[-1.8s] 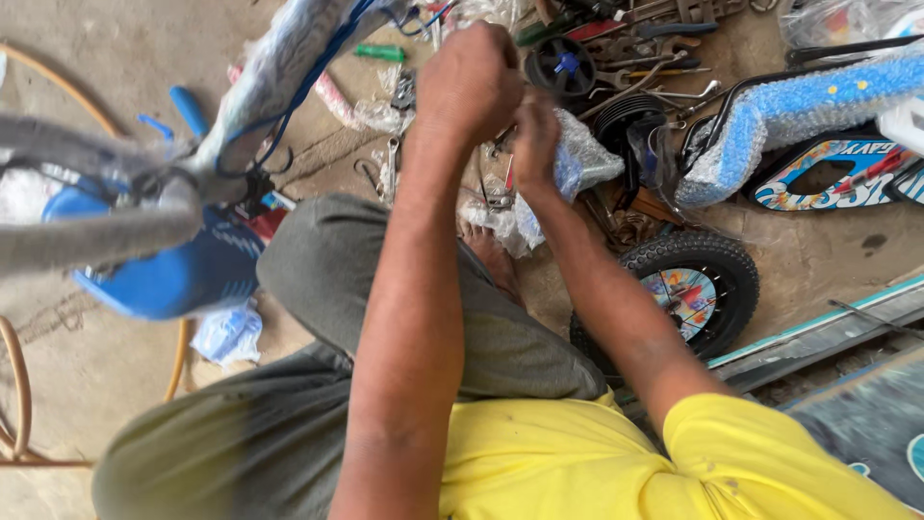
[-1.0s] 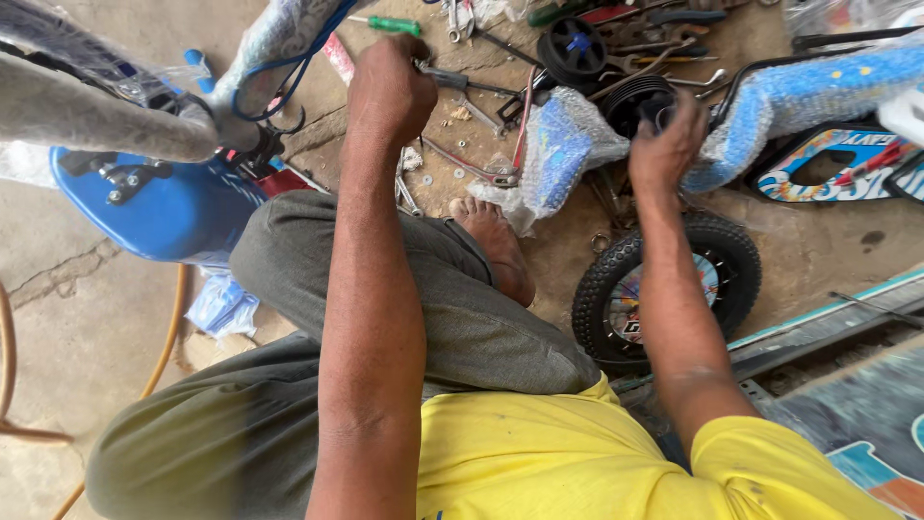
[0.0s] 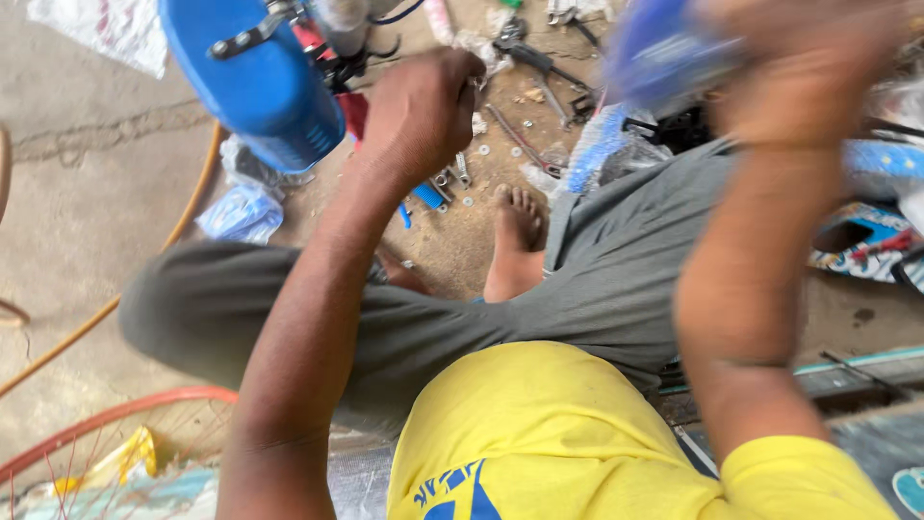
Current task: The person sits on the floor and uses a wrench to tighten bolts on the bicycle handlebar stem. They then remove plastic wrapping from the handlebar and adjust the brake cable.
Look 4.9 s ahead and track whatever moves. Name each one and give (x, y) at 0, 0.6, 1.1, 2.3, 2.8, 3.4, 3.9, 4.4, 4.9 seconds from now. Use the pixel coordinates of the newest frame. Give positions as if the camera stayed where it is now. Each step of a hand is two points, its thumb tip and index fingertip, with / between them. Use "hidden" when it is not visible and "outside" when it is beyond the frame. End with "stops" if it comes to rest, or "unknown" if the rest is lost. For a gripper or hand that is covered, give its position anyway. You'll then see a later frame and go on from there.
blue mudguard in clear plastic wrap: (641, 140) (463, 129) (471, 115) (105, 213) (42, 206) (92, 155) (220, 69) (239, 62) (237, 65)
left hand: (475, 85)/(476, 69) (438, 176)/(438, 171) (485, 131)/(488, 126) outside/(16, 178) outside/(14, 222) (69, 147)/(107, 87) (143, 36)/(189, 48) (162, 63)/(226, 80) (138, 97)/(183, 104)

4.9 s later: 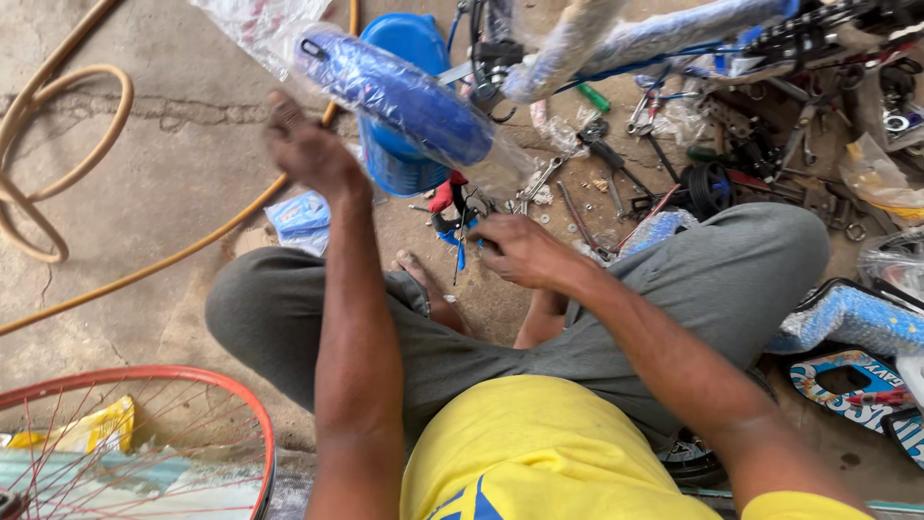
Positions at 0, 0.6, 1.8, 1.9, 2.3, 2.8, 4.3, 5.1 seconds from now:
blue mudguard in clear plastic wrap: (396, 94) (396, 94) (396, 94) (396, 94) (396, 94) (396, 94) (434, 92) (406, 97)
small metal bolt: hidden (503, 217) (506, 220) (501, 219) (500, 220) (529, 195) (488, 162) hidden
left hand: (277, 93)/(305, 109) (498, 213)/(497, 223) (496, 217)/(497, 227) (496, 216)/(496, 227) (491, 217)/(493, 229) (460, 188)/(464, 194) (480, 207)/(466, 167) (456, 216)/(447, 187)
right hand: (484, 255)/(482, 243) (507, 228)/(514, 213) (519, 225)/(516, 219) (518, 225)/(513, 212) (517, 223)/(513, 216) (533, 200)/(534, 191) (485, 174)/(494, 159) (456, 189)/(464, 182)

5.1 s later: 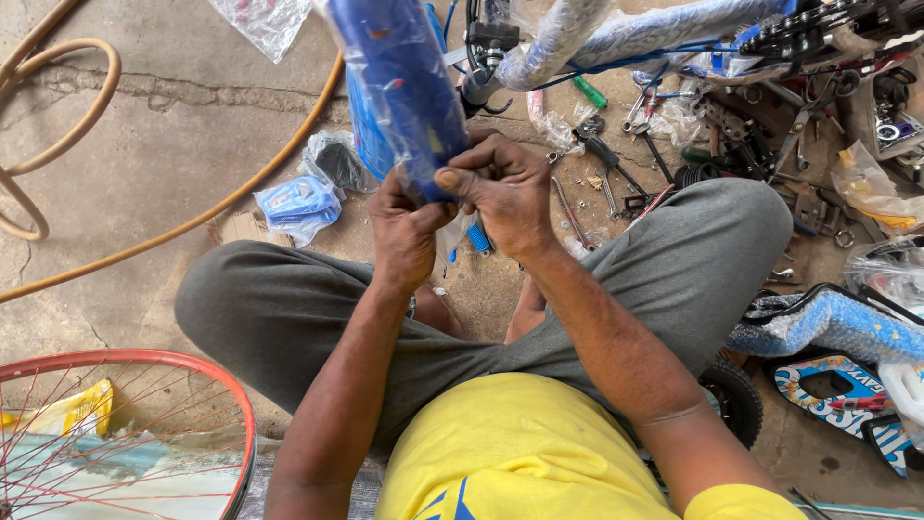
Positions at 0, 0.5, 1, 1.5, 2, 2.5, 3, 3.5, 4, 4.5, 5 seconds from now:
blue mudguard in clear plastic wrap: (400, 79) (330, 111) (287, 79) (308, 133) (259, 105) (331, 47) (333, 68) (380, 92) (391, 99) (392, 91) (362, 67)
black wire mudguard stay: (502, 225) (502, 225) (502, 225) (502, 225) (502, 225) (502, 225) (502, 225) (502, 225) (502, 225) (502, 225) (485, 208)
left hand: (448, 205)/(439, 175) (399, 227)/(387, 197) (363, 125)/(343, 110) (371, 151)/(342, 143) (374, 126)/(362, 115) (389, 97)/(374, 80) (397, 112)/(361, 91) (395, 108)/(365, 93) (396, 104)/(366, 91) (402, 106)/(385, 97) (405, 103)/(392, 97)
right hand: (448, 177)/(457, 170) (384, 209)/(398, 154) (385, 133)/(380, 122) (458, 165)/(471, 150) (407, 124)/(438, 118) (422, 101)/(445, 102) (426, 113)/(447, 113) (477, 107)/(475, 116) (463, 228)/(454, 216) (514, 202)/(516, 204) (511, 208)/(515, 202)

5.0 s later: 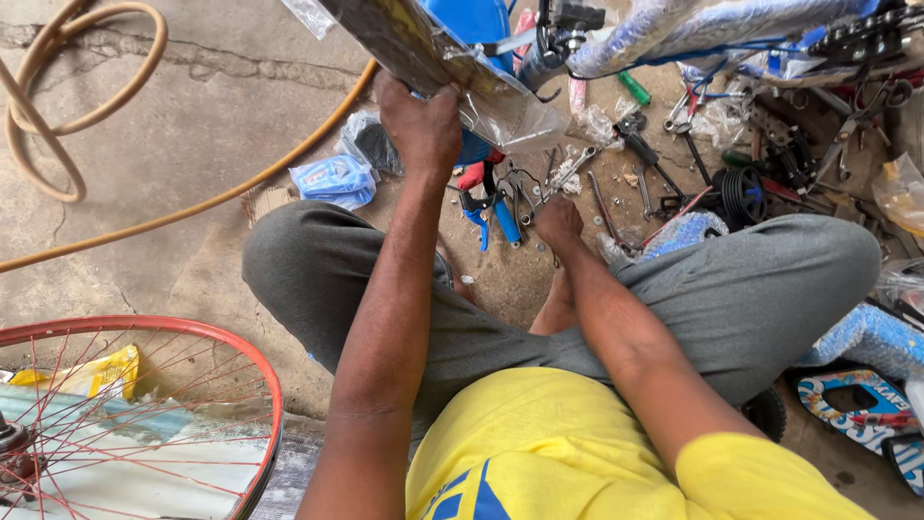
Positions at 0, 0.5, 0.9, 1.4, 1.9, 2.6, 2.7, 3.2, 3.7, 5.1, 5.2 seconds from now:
blue mudguard in clear plastic wrap: (411, 46) (412, 38) (401, 27) (394, 25) (395, 32) (424, 33) (422, 34) (401, 40) (404, 40) (379, 42) (384, 42)
black wire mudguard stay: (534, 195) (533, 272) (535, 241) (585, 34) (530, 47) (483, 72) (486, 72) (468, 80) (468, 89) (438, 73) (434, 74)
small metal nut: hidden hidden hidden hidden hidden hidden hidden (571, 164) (505, 67) hidden hidden
left hand: (452, 86)/(438, 79) (453, 83)/(440, 73) (456, 81)/(440, 65) (457, 83)/(434, 66) (458, 86)/(436, 71) (448, 69)/(430, 50) (449, 74)/(430, 49) (448, 80)/(425, 62) (447, 74)/(422, 60) (452, 82)/(439, 73) (452, 82)/(441, 74)
right hand: (540, 201)/(544, 195) (565, 225)/(544, 212) (582, 164)/(598, 150) (567, 26)/(564, 50) (528, 60)/(539, 64) (514, 65)/(520, 62) (512, 64)/(519, 58) (572, 160)/(561, 139) (500, 67)/(506, 58) (476, 89)/(468, 80) (471, 91)/(466, 82)

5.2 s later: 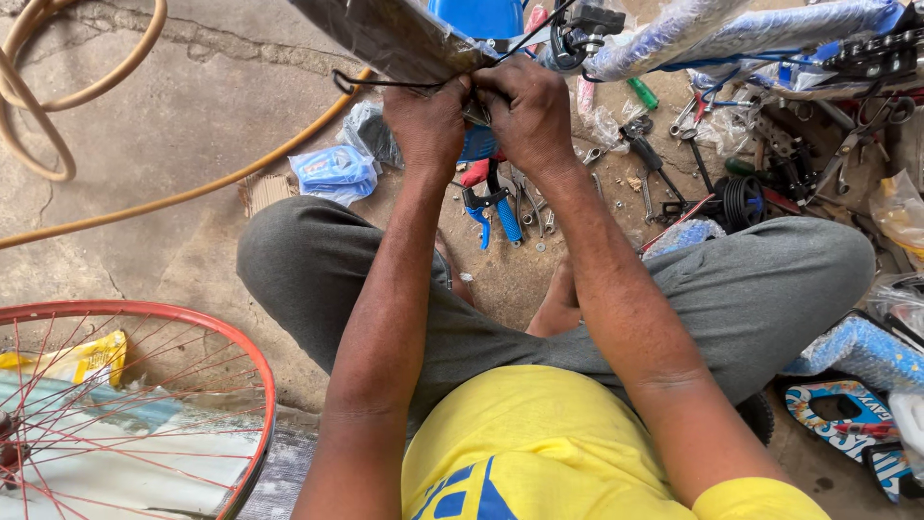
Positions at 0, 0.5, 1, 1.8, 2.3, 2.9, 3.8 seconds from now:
blue mudguard in clear plastic wrap: (393, 32) (394, 35) (408, 35) (408, 26) (402, 30) (358, 36) (254, 107)
black wire mudguard stay: (465, 77) (479, 72) (500, 62) (509, 57) (501, 55) (477, 77) hidden
left hand: (461, 77)/(450, 67) (447, 71)/(446, 65) (450, 87)/(456, 66) (450, 73)/(455, 75) (452, 77)/(458, 75) (442, 80)/(447, 75) (236, 107)/(218, 104)
right hand: (480, 87)/(476, 78) (478, 95)/(474, 82) (479, 97)/(480, 91) (477, 93)/(474, 96) (483, 93)/(475, 94) (476, 106)/(473, 96) (288, 124)/(282, 115)

